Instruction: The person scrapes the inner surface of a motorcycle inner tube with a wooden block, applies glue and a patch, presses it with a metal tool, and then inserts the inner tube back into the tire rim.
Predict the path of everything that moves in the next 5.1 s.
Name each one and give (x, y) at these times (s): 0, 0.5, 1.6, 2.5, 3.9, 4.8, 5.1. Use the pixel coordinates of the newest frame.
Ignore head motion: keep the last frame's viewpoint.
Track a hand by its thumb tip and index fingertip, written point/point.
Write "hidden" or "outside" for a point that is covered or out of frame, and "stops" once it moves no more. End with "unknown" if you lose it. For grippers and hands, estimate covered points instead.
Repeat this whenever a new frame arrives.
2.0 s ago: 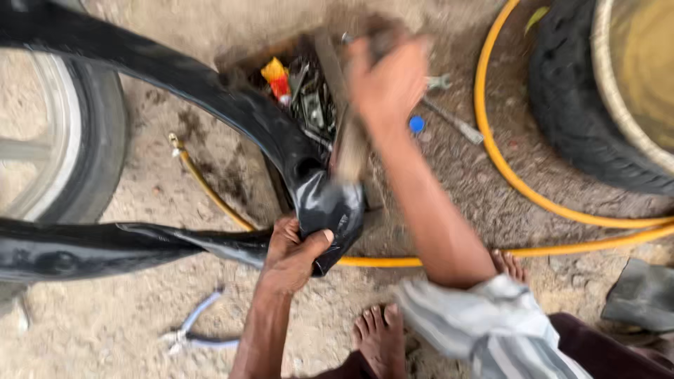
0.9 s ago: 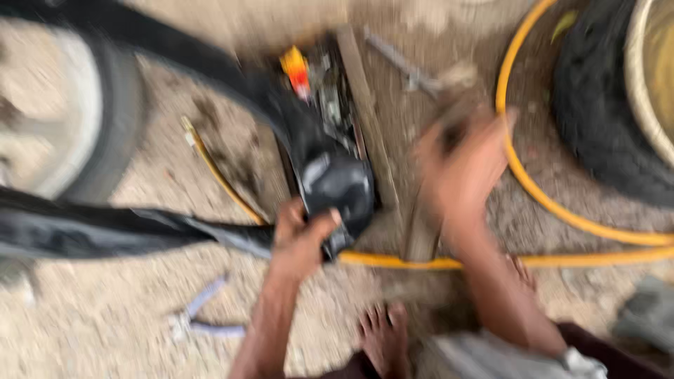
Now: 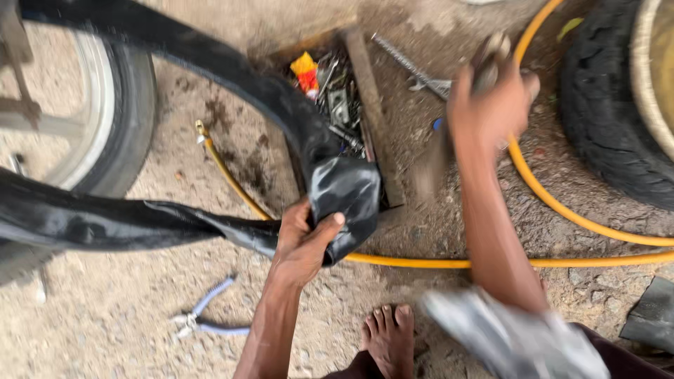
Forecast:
black rubber inner tube: (330, 166) (333, 166) (324, 162) (331, 173) (330, 161) (332, 159) (315, 158)
long wooden block: (463, 116) (448, 135) (374, 261) (423, 214) (451, 119) (415, 89) (357, 225)
left hand: (341, 216)/(342, 198) (338, 215)/(336, 197) (334, 235)/(340, 215) (330, 231)/(333, 204) (339, 214)/(337, 192) (340, 201)/(333, 199) (322, 222)/(336, 199)
right hand: (468, 52)/(486, 54) (439, 79)/(464, 66) (372, 224)/(378, 196) (417, 172)/(417, 170) (443, 54)/(473, 32) (420, 6)/outside (347, 217)/(360, 176)

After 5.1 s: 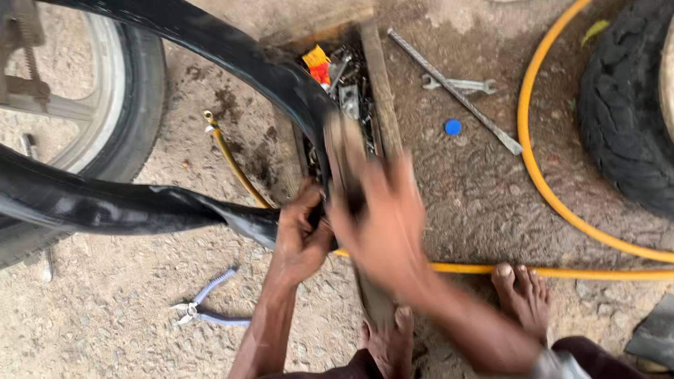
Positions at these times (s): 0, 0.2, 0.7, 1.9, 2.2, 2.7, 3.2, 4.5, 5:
black rubber inner tube: (321, 153) (335, 154) (337, 165) (334, 171) (327, 172) (334, 170) (333, 170) (330, 162) (329, 166)
long wooden block: (361, 221) (421, 86) (421, 84) (424, 236) (429, 95) (424, 93) (425, 93) (373, 263) (377, 262)
left hand: (326, 216)/(341, 195) (340, 202)/(339, 195) (344, 225)/(347, 204) (337, 233)/(333, 210) (332, 232)/(323, 205) (347, 234)/(350, 224) (339, 242)/(345, 221) (343, 228)/(346, 208) (337, 233)/(342, 207)
right hand: (352, 213)/(366, 172) outside (424, 17)/outside (424, 196)/(427, 160) (453, 9)/(483, 2) (442, 19)/(476, 4) (436, 31)/(477, 24) (371, 231)/(374, 197) (378, 240)/(373, 207)

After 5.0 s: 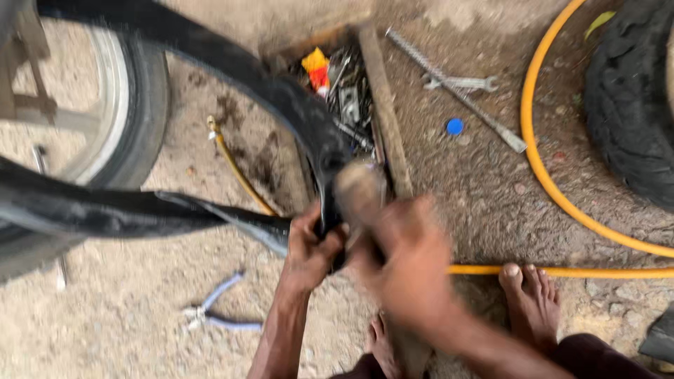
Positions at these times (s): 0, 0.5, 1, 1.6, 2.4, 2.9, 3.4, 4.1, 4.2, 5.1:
black rubber inner tube: (332, 163) (334, 172) (335, 176) (324, 152) (340, 169) (337, 169) (337, 167) (337, 177) (324, 167) (339, 172)
long wooden block: (381, 258) (401, 244) (412, 236) (363, 255) (472, 111) (484, 112) (456, 116) (400, 267) (368, 246) (439, 221)
left hand: (342, 230)/(346, 204) (342, 233)/(344, 202) (342, 234)/(348, 206) (342, 234)/(351, 208) (344, 221)/(346, 199) (336, 229)/(336, 204) (344, 226)/(347, 213) (347, 226)/(348, 210) (345, 234)/(350, 210) (341, 229)/(344, 219)
right hand: (382, 236)/(376, 203) (399, 214)/(392, 184) (414, 197)/(416, 174) (347, 232)/(351, 189) (451, 55)/(474, 44) (489, 45)/(494, 22) (462, 50)/(491, 38) (408, 215)/(416, 195) (360, 229)/(373, 188) (438, 171)/(460, 157)

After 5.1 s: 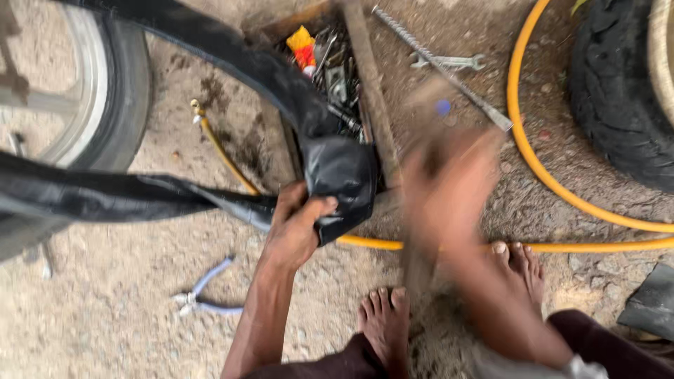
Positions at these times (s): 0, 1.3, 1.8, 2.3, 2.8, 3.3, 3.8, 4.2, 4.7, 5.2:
black rubber inner tube: (326, 145) (318, 153) (316, 153) (316, 151) (317, 152) (310, 145) (304, 153) (315, 153) (316, 157) (317, 170)
long wooden block: (427, 189) (379, 114) (369, 114) (367, 132) (364, 137) (352, 180) (353, 196) (391, 221) (415, 206) (445, 145)
left hand: (330, 203)/(333, 193) (328, 215)/(326, 201) (330, 214)/(323, 206) (336, 208)/(336, 199) (336, 214)/(333, 205) (328, 205)/(338, 171) (328, 222)/(328, 211) (326, 218)/(324, 213) (329, 225)/(331, 209) (328, 228)/(312, 183)
right hand: (425, 139)/(447, 124) (388, 62)/(419, 53) (368, 59)/(400, 41) (372, 104)/(401, 87) (364, 117)/(390, 98) (346, 161)/(362, 121) (347, 175)/(363, 140) (402, 174)/(414, 163) (414, 161)/(420, 141) (442, 108)/(460, 97)

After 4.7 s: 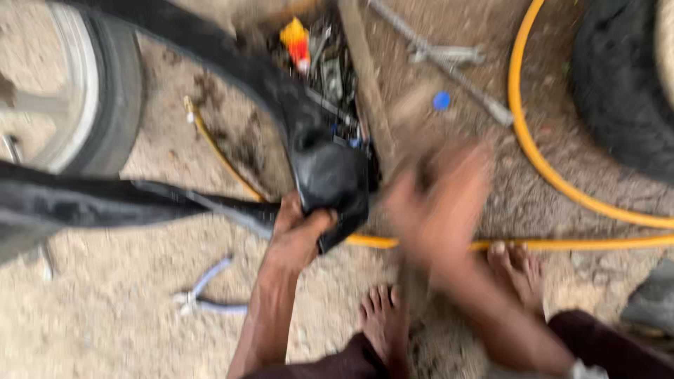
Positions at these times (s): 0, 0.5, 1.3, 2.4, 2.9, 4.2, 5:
long wooden block: (419, 200) (451, 135) (394, 84) (418, 47) (377, 70) (446, 170) (349, 120)
left hand: (332, 219)/(334, 203) (331, 222)/(315, 176) (344, 211)/(344, 166) (335, 203)/(336, 188) (322, 209)/(328, 188) (333, 204)/(338, 175) (338, 205)/(344, 175)
right hand: (419, 153)/(424, 132) (448, 97)/(466, 85) (410, 26)/(454, 7) outside (372, 2)/outside (444, 123)/(469, 95) (350, 87)/(382, 57)

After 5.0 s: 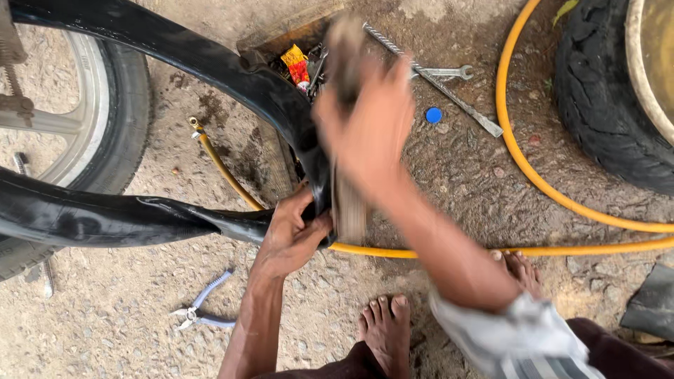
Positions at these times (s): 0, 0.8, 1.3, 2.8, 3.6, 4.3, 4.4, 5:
black rubber inner tube: (314, 163) (325, 147) (325, 148) (320, 163) (317, 154) (316, 162) (323, 158) (292, 183)
long wooden block: (348, 132) (438, 188) (454, 150) (460, 108) (367, 250) (354, 133) (420, 82) (427, 83)
left hand: (338, 213)/(344, 184) (338, 193)/(334, 170) (329, 201)/(337, 184) (327, 227)/(330, 188) (338, 234)/(341, 206) (341, 226)/(344, 205) (339, 226)/(342, 198) (302, 252)/(298, 227)
right hand: (348, 102)/(376, 73) (431, 138)/(448, 112) (444, 116)/(471, 99) (469, 59)/(492, 45) (385, 193)/(399, 172) (358, 110)/(380, 91) (419, 24)/(449, 7) (415, 31)/(449, 5)

